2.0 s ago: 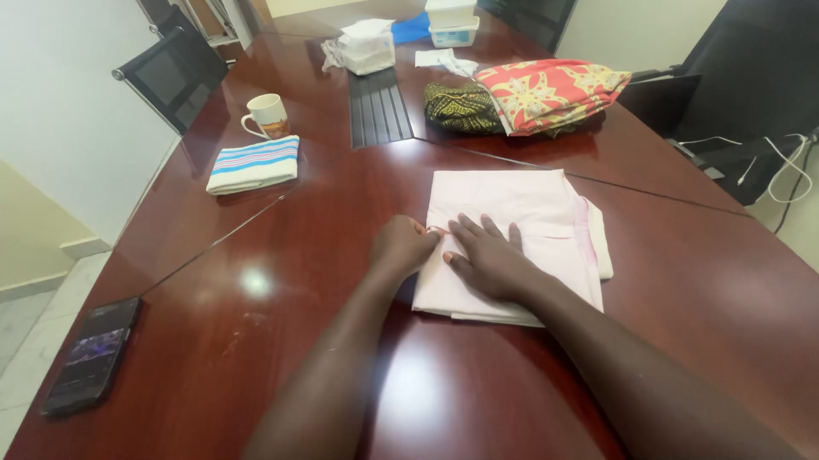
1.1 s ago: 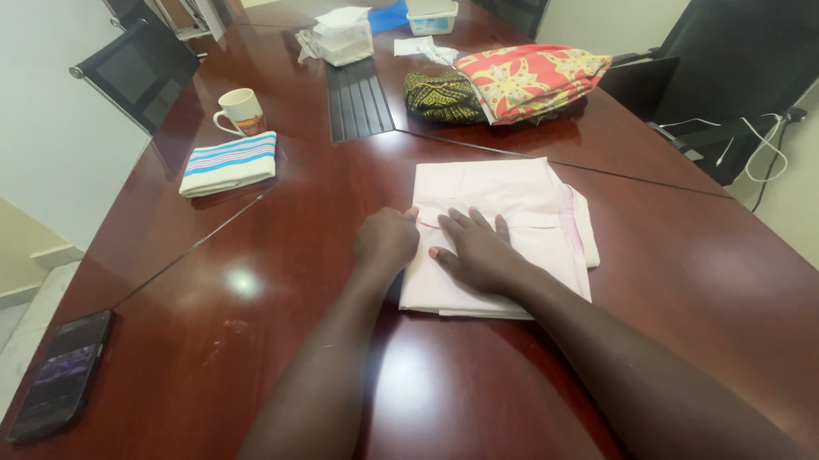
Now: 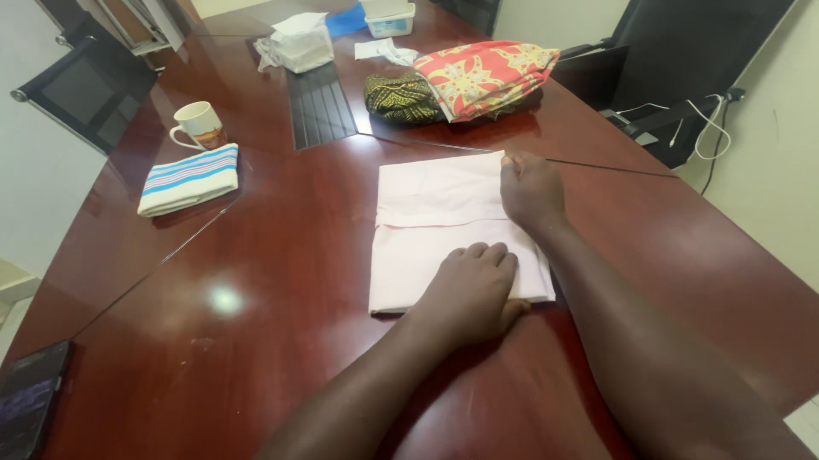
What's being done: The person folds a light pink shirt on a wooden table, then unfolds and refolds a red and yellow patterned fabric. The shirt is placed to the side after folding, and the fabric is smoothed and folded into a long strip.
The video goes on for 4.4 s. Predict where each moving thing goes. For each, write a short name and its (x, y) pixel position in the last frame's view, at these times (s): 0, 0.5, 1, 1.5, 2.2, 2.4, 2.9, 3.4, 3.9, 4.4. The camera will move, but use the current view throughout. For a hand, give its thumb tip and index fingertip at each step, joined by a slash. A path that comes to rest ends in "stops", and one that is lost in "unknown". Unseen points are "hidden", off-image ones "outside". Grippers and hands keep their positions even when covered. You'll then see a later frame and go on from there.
light pink shirt: (458, 233) (464, 230) (465, 228) (486, 197) (388, 203) (365, 197) (332, 197) (328, 191) (398, 254) (403, 251)
left hand: (525, 305)/(506, 265) (537, 299)/(517, 263) (513, 272)/(508, 270) (456, 197)/(462, 188) (339, 138)/(351, 159) (298, 124)/(293, 153) (245, 127)/(248, 140) (222, 118)/(225, 124) (289, 211)/(286, 226) (315, 219)/(294, 223)
right hand: (508, 166)/(503, 180) (523, 159)/(517, 161) (528, 152)/(518, 156) (557, 188)/(554, 146) (492, 237)/(473, 220) (474, 254)/(465, 229) (439, 267)/(420, 236) (458, 174)/(430, 171) (468, 188)/(471, 192) (464, 204)/(469, 188)

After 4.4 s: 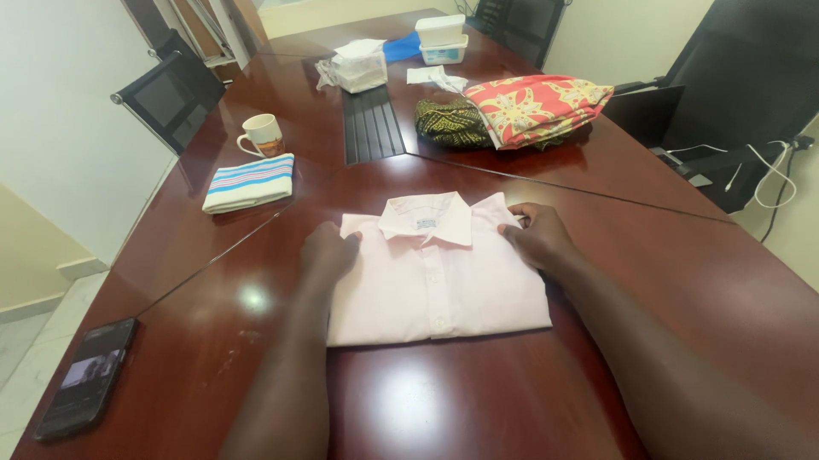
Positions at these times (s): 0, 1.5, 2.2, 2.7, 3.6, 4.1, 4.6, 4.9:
light pink shirt: (436, 271) (442, 265) (433, 268) (440, 271) (431, 267) (430, 267) (460, 277) (471, 280)
left hand: (356, 233)/(335, 235) (357, 249)/(342, 254) (338, 244)/(319, 251) (404, 260)/(370, 244) (362, 238)/(340, 230) (347, 250)/(332, 252) (358, 267)/(347, 287) (390, 235)/(393, 226)
right hand: (501, 230)/(507, 215) (498, 226)/(526, 222) (492, 233)/(524, 224) (465, 251)/(482, 229) (476, 241)/(497, 223) (499, 252)/(519, 245) (528, 220)/(537, 194) (486, 230)/(487, 224)

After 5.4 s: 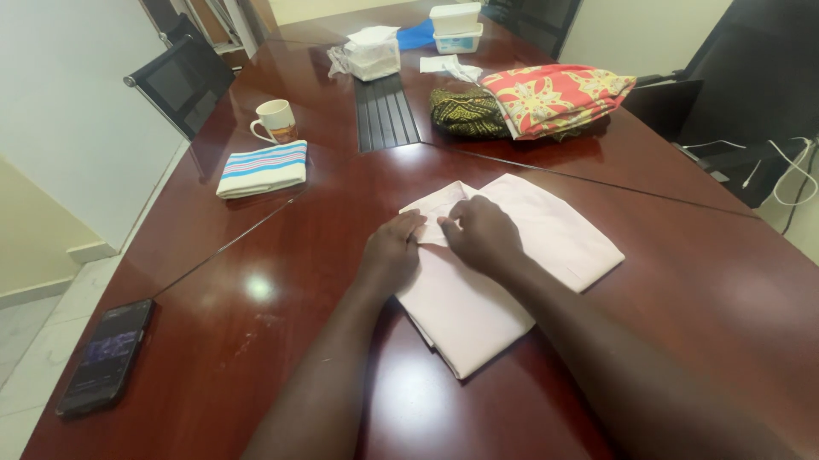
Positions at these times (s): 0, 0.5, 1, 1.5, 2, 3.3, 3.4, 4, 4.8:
left hand: (412, 240)/(425, 223) (404, 241)/(422, 221) (406, 242)/(420, 222) (410, 238)/(422, 220) (419, 238)/(423, 220) (417, 238)/(423, 222) (417, 238)/(424, 222) (437, 223)/(439, 227) (433, 219)/(434, 227)
right hand: (447, 222)/(454, 219) (463, 243)/(448, 231) (454, 230)/(454, 229) (454, 234)/(452, 224) (461, 233)/(452, 225) (445, 239)/(447, 229) (446, 238)/(447, 230) (448, 239)/(455, 239) (453, 234)/(459, 237)

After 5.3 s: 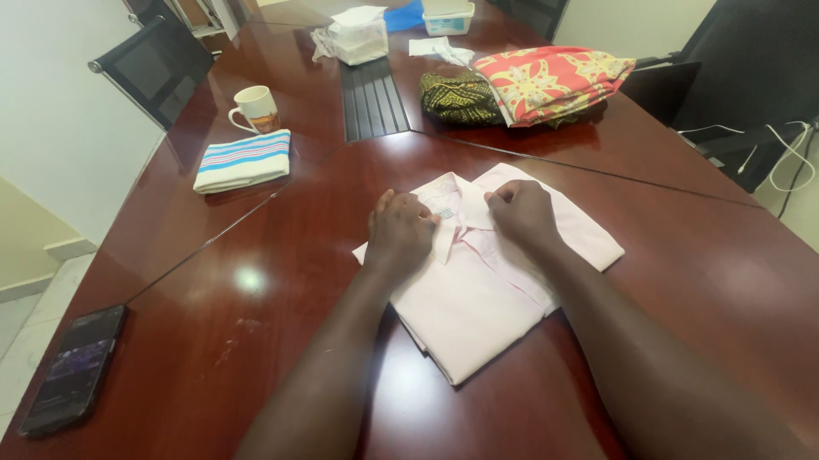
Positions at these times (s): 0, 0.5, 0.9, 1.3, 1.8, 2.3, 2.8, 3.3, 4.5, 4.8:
left hand: (438, 218)/(429, 222) (470, 236)/(446, 229) (467, 226)/(453, 227) (468, 217)/(454, 227) (450, 221)/(445, 233) (450, 223)/(447, 222) (444, 224)/(451, 226) (446, 224)/(443, 230) (453, 221)/(449, 223) (425, 225)/(420, 224)
right hand: (492, 201)/(494, 208) (489, 191)/(487, 196) (494, 196)/(491, 201) (473, 213)/(481, 203) (479, 225)/(472, 214) (476, 225)/(471, 209) (472, 224)/(468, 219) (467, 216)/(475, 218) (478, 218)/(474, 203) (477, 216)/(475, 203)

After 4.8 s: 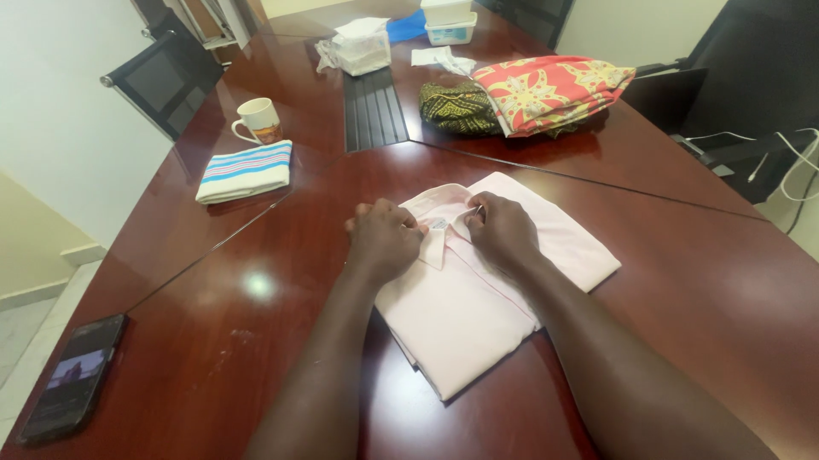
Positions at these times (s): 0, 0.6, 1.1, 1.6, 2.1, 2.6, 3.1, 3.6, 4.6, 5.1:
left hand: (419, 233)/(415, 232) (426, 236)/(414, 244) (415, 215)/(401, 210) (406, 192)/(400, 207) (399, 243)/(401, 230) (417, 244)/(406, 241) (412, 241)/(401, 245) (433, 259)/(414, 235) (428, 237)/(434, 231) (431, 237)/(438, 233)
right hand: (472, 223)/(469, 210) (475, 215)/(471, 215) (470, 215)/(470, 219) (469, 215)/(468, 218) (476, 206)/(467, 193) (470, 213)/(459, 204) (476, 217)/(468, 212) stops

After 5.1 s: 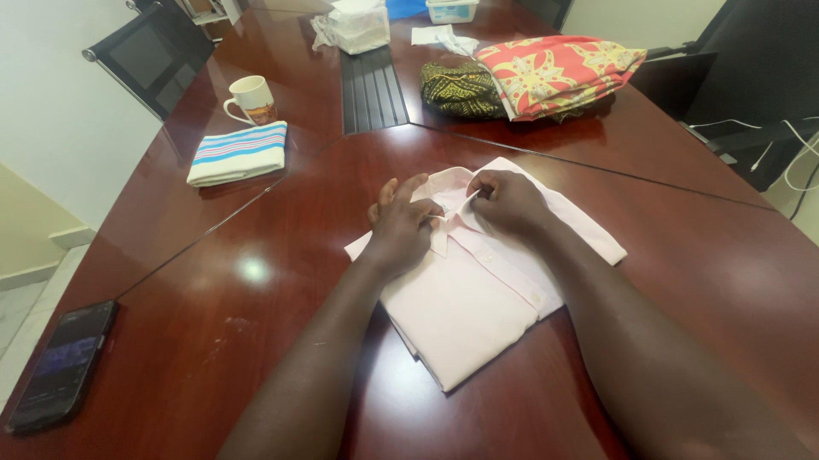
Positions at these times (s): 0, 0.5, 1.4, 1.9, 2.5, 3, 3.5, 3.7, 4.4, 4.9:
left hand: (437, 225)/(444, 220) (441, 231)/(447, 224) (444, 231)/(449, 226) (445, 232)/(448, 226) (448, 230)/(442, 223) (444, 216)/(433, 218) (445, 221)/(433, 219) (443, 212)/(432, 212) (414, 218)/(405, 197) (370, 248)/(350, 250)
right hand: (481, 210)/(473, 202) (480, 210)/(474, 203) (454, 222)/(470, 206) (457, 232)/(469, 208) (459, 231)/(469, 207) (468, 221)/(469, 207) (464, 218)/(472, 205) (469, 212)/(468, 185) (493, 218)/(497, 191) (528, 197)/(550, 186)

